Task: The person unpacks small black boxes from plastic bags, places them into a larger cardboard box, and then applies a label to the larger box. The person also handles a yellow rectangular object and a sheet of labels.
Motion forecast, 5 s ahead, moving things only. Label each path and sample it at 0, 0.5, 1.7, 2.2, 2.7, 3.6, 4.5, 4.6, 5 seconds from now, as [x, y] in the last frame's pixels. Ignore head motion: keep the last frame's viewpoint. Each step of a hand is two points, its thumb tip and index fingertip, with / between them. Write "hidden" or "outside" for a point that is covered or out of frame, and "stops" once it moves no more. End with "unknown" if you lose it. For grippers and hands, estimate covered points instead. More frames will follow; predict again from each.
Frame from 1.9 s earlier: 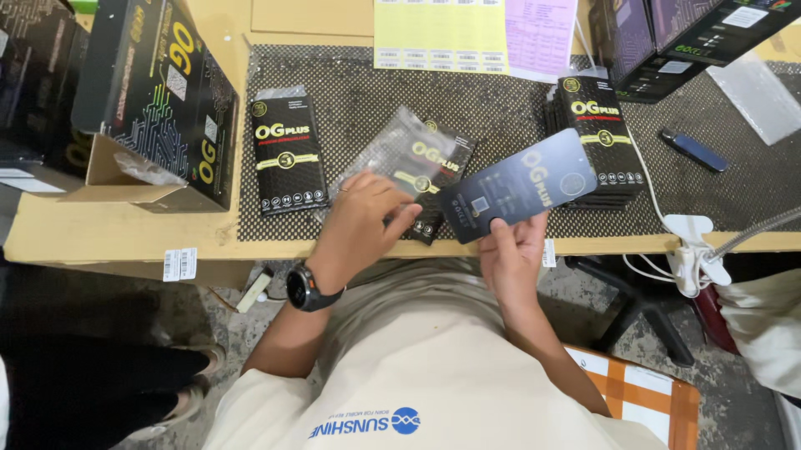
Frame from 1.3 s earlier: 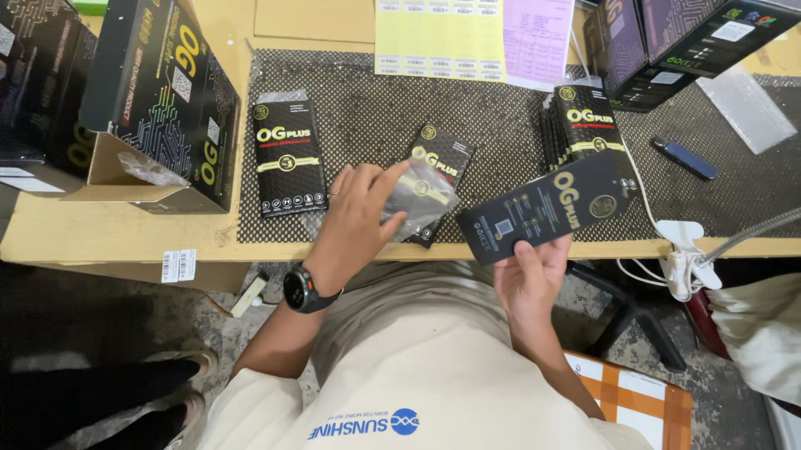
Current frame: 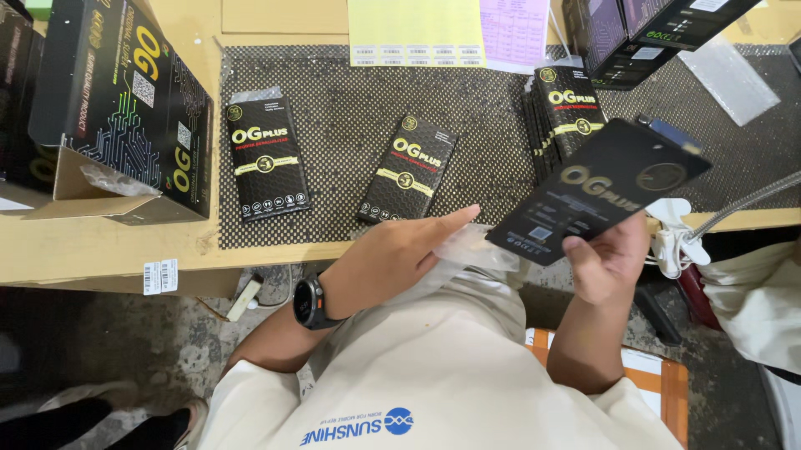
phone screen with OG Plus film: [598, 191] [506, 210] [502, 232] [441, 294] [442, 298] [440, 286] [558, 230] [560, 231] [566, 221]
clear plastic sleeve: [457, 256] [450, 264] [506, 223] [450, 286] [451, 290] [444, 281] [570, 225] [574, 225] [578, 215]
small black OG Plus box: [408, 172] [408, 172] [408, 172] [408, 172] [408, 172] [408, 172] [419, 193] [415, 195] [412, 198]
left hand: [438, 250]/[478, 217] [461, 254]/[467, 222] [436, 258]/[445, 237] [390, 266]/[390, 249] [377, 268]/[383, 275] [392, 268]/[366, 253] [433, 235]/[421, 177] [425, 241]/[415, 161] [410, 233]/[447, 168]
right hand: [573, 242]/[615, 185] [507, 239]/[514, 203] [541, 221]/[566, 184] [493, 286]/[478, 256] [505, 285]/[488, 276] [494, 274]/[481, 267] [624, 241]/[618, 230] [625, 236]/[619, 223] [624, 204]/[619, 202]

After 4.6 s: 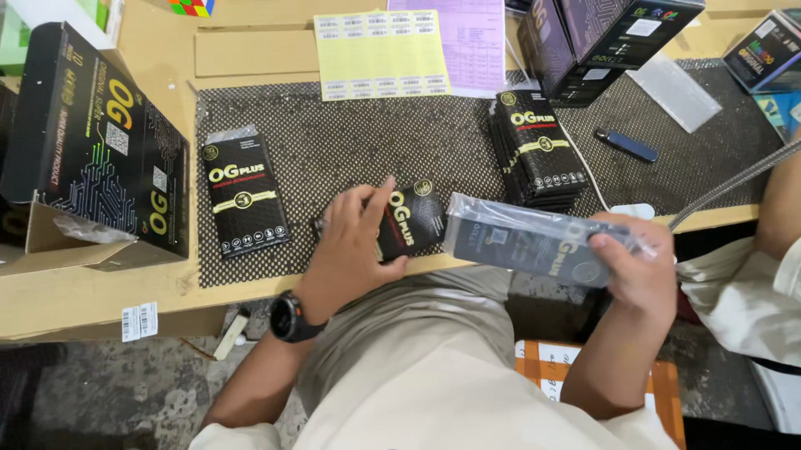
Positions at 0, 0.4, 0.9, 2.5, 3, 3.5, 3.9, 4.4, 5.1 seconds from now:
phone screen with OG Plus film: [536, 244] [539, 235] [504, 240] hidden hidden hidden hidden hidden hidden
clear plastic sleeve: [546, 239] [549, 230] [514, 240] hidden hidden hidden hidden hidden hidden
small black OG Plus box: [393, 221] [390, 225] [416, 246] [542, 132] [541, 136] [539, 137] [540, 140] [551, 144] [551, 144]
small black OG Plus box: [243, 194] [243, 194] [243, 194] [243, 194] [243, 194] [243, 194] [247, 192] [251, 195] [350, 225]
clear plastic sleeve: [232, 134] [232, 134] [232, 134] [232, 134] [232, 134] [232, 134] [237, 134] [242, 135] [416, 204]
left hand: [407, 263]/[391, 189] [392, 258]/[420, 194] [429, 288]/[444, 211] unknown
right hand: [596, 245]/[589, 232] [590, 215]/[586, 213] [494, 242]/[486, 239] [521, 159]/[561, 111] [511, 172]/[557, 119] [511, 167]/[557, 114] [508, 174]/[562, 117] [495, 239]/[501, 204] [413, 248]/[433, 191]

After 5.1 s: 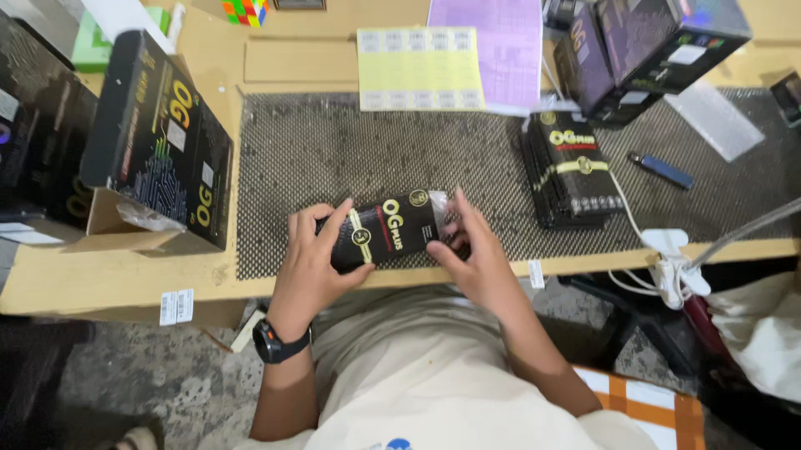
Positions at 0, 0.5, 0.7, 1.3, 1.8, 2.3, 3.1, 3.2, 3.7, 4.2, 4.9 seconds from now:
small black OG Plus box: [376, 231] [385, 246] [358, 206] [327, 196] [333, 189] stops
clear plastic sleeve: [441, 215] [492, 244] [600, 224] [567, 244] [501, 259] [486, 237] [465, 267] [463, 275] [458, 262] [306, 181] [278, 199]
gold-backed phone screen with OG Plus film: hidden [484, 245] [596, 227] [561, 244] [496, 264] [486, 240] [490, 246] [497, 261] [547, 249] [629, 230] [539, 268]
left hand: [371, 275]/[348, 208] [379, 286]/[353, 228] [360, 251]/[321, 233] [356, 241]/[321, 219] [426, 322]/[455, 278] [415, 290]/[433, 265] [446, 313]/[454, 310] [445, 316]/[455, 319] [402, 287]/[421, 276] [309, 238]/[270, 205] [329, 274]/[288, 232]
right hand: [436, 258]/[459, 204] [518, 259]/[508, 266] [657, 263]/[656, 232] [639, 255]/[615, 237] [559, 230]/[553, 240] [513, 225]/[518, 219] [470, 298]/[478, 263] [504, 289]/[504, 260] [605, 259]/[575, 235] [678, 262]/[652, 229] [596, 261]/[587, 246]

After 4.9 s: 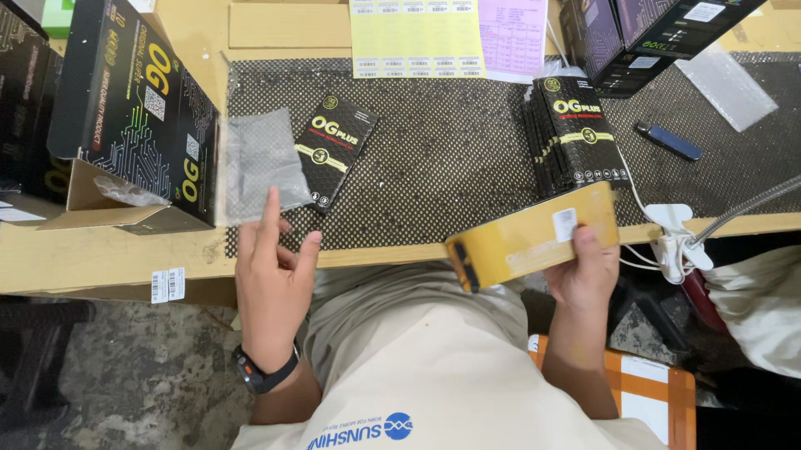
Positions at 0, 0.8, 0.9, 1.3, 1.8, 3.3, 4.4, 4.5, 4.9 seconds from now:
gold-backed phone screen with OG Plus film: [533, 238] [424, 166] [404, 146] [371, 147] [370, 153] [372, 149] [382, 154] [380, 153] [372, 152]
left hand: [315, 243]/[270, 200] [407, 281]/[416, 195] [401, 264]/[402, 184] [395, 241]/[384, 175] [379, 232]/[372, 173] [388, 226]/[373, 176] [399, 226]/[382, 179] [394, 223]/[378, 177] [383, 215]/[371, 174]
right hand: [593, 229]/[584, 214] [488, 209]/[457, 216] [472, 215]/[438, 231] [398, 238]/[398, 243] [400, 230]/[394, 248] [411, 226]/[423, 240] [420, 231]/[438, 246] [419, 229]/[436, 241] [400, 234]/[430, 203]

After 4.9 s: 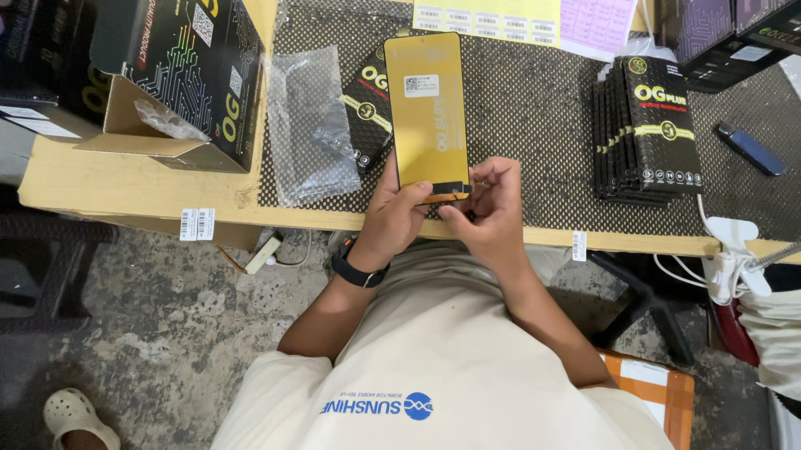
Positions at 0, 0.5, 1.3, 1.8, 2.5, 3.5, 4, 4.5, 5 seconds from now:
gold-backed phone screen with OG Plus film: [428, 117] [426, 117] [426, 116] [513, 138] [523, 164] [490, 112] [554, 149] [567, 171] [539, 175]
left hand: [427, 188]/[421, 141] [427, 190]/[418, 141] [437, 193]/[435, 145] [469, 220]/[438, 143] [459, 212]/[467, 191] [436, 198]/[433, 180] [435, 198]/[446, 180] [434, 219]/[448, 172] [426, 216]/[431, 168]
right hand: [444, 211]/[480, 182] [455, 204]/[480, 184] [458, 219]/[469, 172] [488, 199]/[500, 162] [627, 167]/[622, 151] [475, 305]/[473, 303] [637, 269]/[632, 265] [636, 292]/[632, 293] [616, 290]/[613, 288]

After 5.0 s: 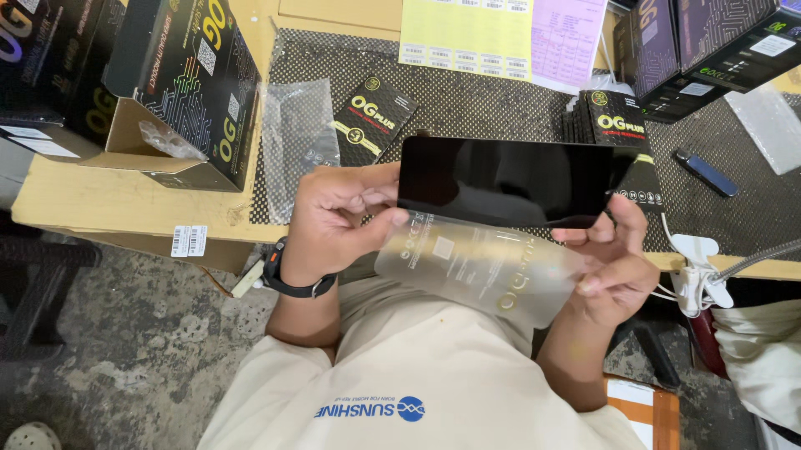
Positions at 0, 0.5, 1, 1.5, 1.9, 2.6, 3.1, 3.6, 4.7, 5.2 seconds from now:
gold-backed phone screen with OG Plus film: [513, 183] [540, 158] [525, 166] [509, 186] [476, 202] [451, 214] [452, 226] [468, 228] [441, 173] [431, 151]
left hand: [409, 218]/[413, 174] [446, 182]/[441, 111] [438, 191]/[428, 115] [418, 218]/[426, 160] [400, 225]/[403, 175] [379, 227]/[391, 183] [388, 220]/[411, 194] [400, 226]/[418, 213] [399, 216]/[403, 184] [390, 213]/[383, 182]
right hand: [589, 291]/[586, 290] [596, 267]/[597, 264] [594, 263]/[596, 261] [597, 262]/[596, 260] [566, 239]/[571, 234] [528, 249]/[527, 241] [532, 241]/[533, 238] [555, 218]/[552, 216] [436, 274]/[442, 202] [481, 192]/[498, 136]

